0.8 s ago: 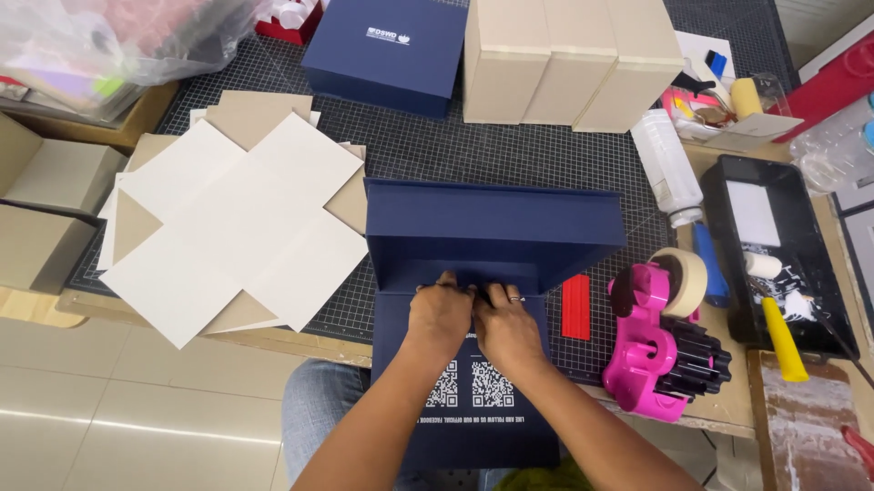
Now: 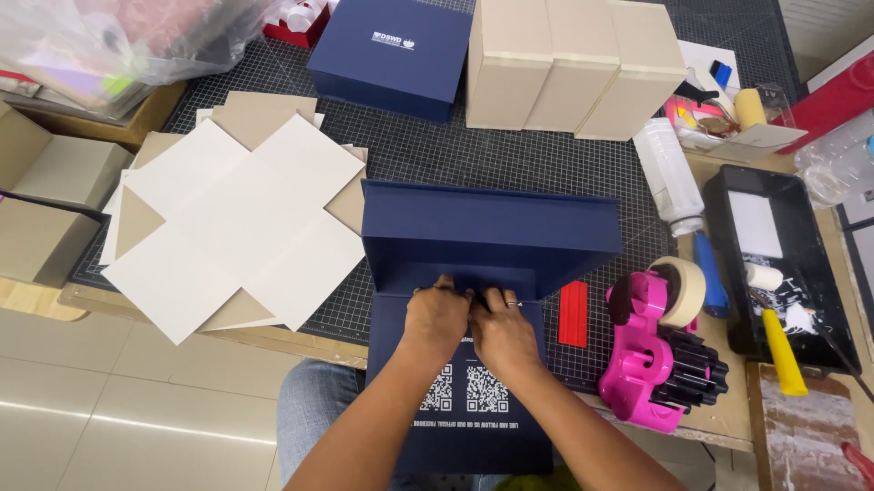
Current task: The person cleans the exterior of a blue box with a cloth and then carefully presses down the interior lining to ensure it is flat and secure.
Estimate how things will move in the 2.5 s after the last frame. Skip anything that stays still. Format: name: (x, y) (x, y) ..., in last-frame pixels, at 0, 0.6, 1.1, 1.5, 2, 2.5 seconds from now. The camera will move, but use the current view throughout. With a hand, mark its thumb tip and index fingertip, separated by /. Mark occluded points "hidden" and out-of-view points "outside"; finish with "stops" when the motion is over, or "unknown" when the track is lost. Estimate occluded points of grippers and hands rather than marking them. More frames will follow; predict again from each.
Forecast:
left hand: (461, 301)/(460, 297) (457, 300)/(445, 298) (453, 304)/(447, 298) (452, 302)/(442, 294) (450, 307)/(448, 300) (454, 305)/(454, 300)

